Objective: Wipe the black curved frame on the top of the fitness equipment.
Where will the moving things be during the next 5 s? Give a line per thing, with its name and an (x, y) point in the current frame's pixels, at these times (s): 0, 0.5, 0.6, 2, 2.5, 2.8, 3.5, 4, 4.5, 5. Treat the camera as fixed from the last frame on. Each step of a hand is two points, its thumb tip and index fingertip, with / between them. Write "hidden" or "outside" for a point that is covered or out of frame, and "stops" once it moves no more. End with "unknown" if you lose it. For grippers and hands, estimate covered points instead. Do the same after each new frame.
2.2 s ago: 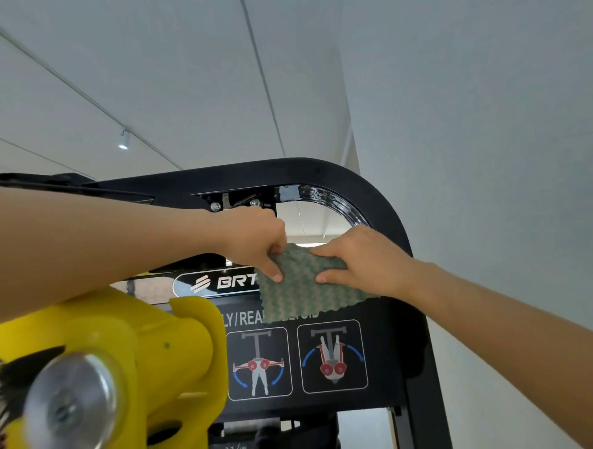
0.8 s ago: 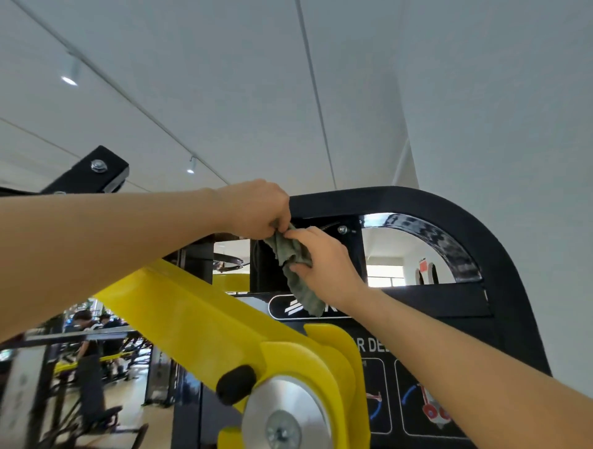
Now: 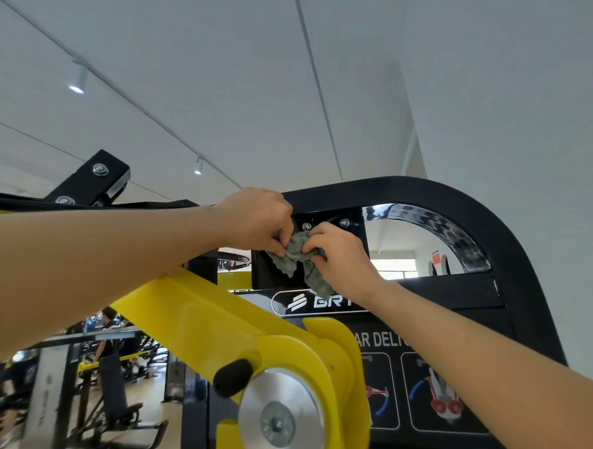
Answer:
green cleaning cloth: (300, 257) (329, 229) (337, 238) (403, 193) (476, 219) (509, 258) (509, 260) (486, 239) (513, 284) (558, 407)
left hand: (288, 252)/(286, 245) (302, 216)/(306, 218) (307, 231)/(310, 231) (392, 190)/(371, 195) (448, 197)/(429, 183) (485, 224)/(479, 213) (511, 269)/(473, 258) (504, 254)/(466, 246) (518, 303)/(490, 282) (565, 444)/(535, 425)
right hand: (314, 255)/(303, 250) (340, 231)/(342, 234) (346, 244)/(351, 244) (430, 192)/(416, 179) (507, 211)/(483, 200) (531, 260)/(520, 250) (533, 250)/(508, 236) (484, 217)/(470, 207) (531, 279)/(516, 270) (569, 389)/(555, 369)

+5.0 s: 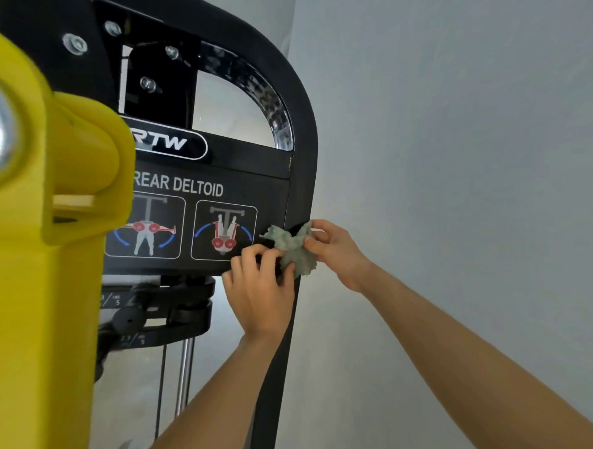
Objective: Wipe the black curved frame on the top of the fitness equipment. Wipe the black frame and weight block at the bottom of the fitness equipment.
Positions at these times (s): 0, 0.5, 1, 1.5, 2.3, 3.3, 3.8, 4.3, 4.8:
green cleaning cloth: (294, 247) (288, 266) (289, 285) (283, 298) (275, 350) outside outside outside outside
left hand: (288, 266)/(277, 256) (303, 291)/(303, 267) (290, 304)/(279, 284) (279, 294)/(266, 281) (271, 356)/(257, 340) outside/(243, 448) outside outside outside
right hand: (303, 238)/(302, 228) (297, 251)/(299, 245) (302, 268)/(297, 264) (301, 291)/(303, 271) (281, 358)/(287, 333) outside/(269, 439) outside outside outside

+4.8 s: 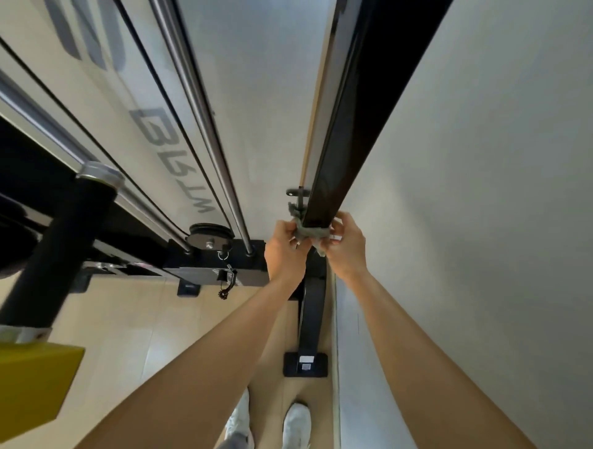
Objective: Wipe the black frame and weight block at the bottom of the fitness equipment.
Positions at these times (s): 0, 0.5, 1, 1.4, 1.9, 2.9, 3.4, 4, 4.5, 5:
green cleaning cloth: (314, 233) (302, 256) (298, 266) (296, 275) (310, 305) (313, 315) (309, 306) (309, 285) (308, 281) (310, 299)
left hand: (310, 237)/(299, 230) (301, 260)/(293, 254) (296, 275)/(293, 268) (289, 285)/(289, 274) (298, 305)/(297, 303) (299, 315)/(299, 313) (296, 288)/(296, 291) (291, 282)/(290, 287) (295, 285)/(294, 287) (296, 292)/(293, 295)
right hand: (311, 236)/(324, 214) (304, 261)/(312, 243) (300, 271)/(305, 258) (303, 278)/(304, 270) (317, 305)/(317, 300) (325, 318)/(328, 318) (321, 298)/(322, 299) (301, 295)/(312, 277) (301, 290)/(310, 271) (307, 310)/(312, 289)

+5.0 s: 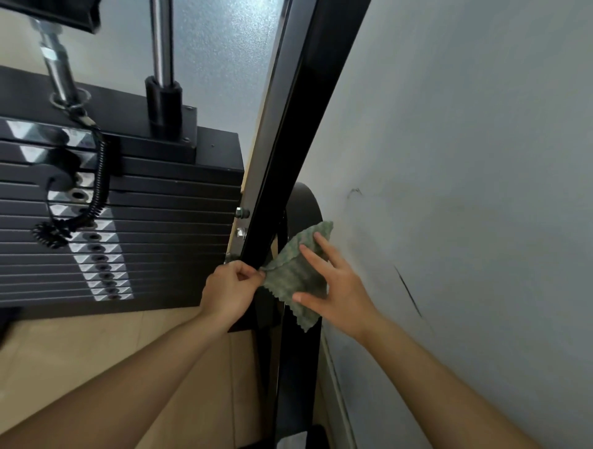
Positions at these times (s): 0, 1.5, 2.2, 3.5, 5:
green cleaning cloth: (296, 273) (303, 242) (298, 228) (310, 289) outside
left hand: (263, 269)/(258, 275) (293, 262)/(290, 229) (300, 299)/(299, 261) (289, 285)/(293, 276) (290, 432)/(267, 435)
right hand: (294, 296)/(302, 245) (300, 224)/(298, 202) (288, 212)/(293, 190) (320, 273)/(324, 251) outside/(296, 423)

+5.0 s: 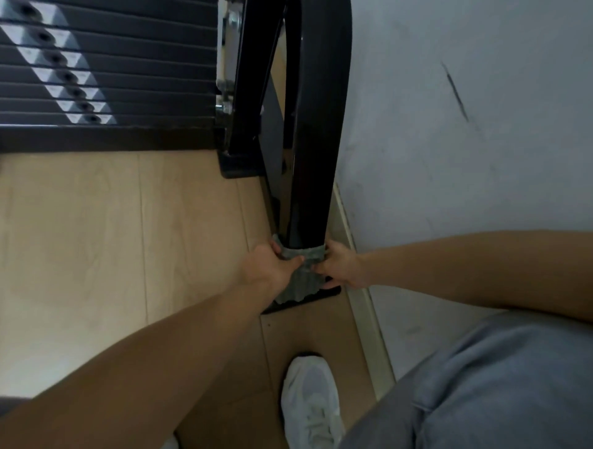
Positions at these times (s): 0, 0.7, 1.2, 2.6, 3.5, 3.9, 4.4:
green cleaning cloth: (300, 273) (307, 243) (313, 173) (263, 51) (275, 190) (275, 208) (276, 131)
left hand: (302, 255)/(281, 256) (306, 216)/(283, 205) (305, 145)/(287, 137) (250, 29)/(254, 32) (274, 179)/(282, 182) (277, 208)/(283, 200) (281, 124)/(283, 113)
right hand: (310, 268)/(308, 251) (311, 236)/(317, 216) (329, 148)/(334, 132) (314, 121)/(308, 24) (320, 117)/(314, 30) stops

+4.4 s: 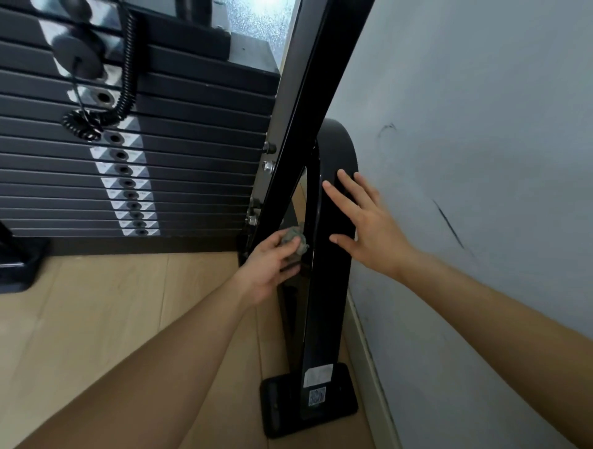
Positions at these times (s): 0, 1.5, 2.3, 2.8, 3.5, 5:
green cleaning cloth: (295, 245) (289, 249) (289, 278) (288, 261) (292, 293) (289, 280)
left hand: (300, 241)/(301, 230) (284, 264)/(293, 243) (278, 307)/(294, 292) (277, 290)/(291, 270) (271, 336)/(295, 308) (284, 267)/(297, 274)

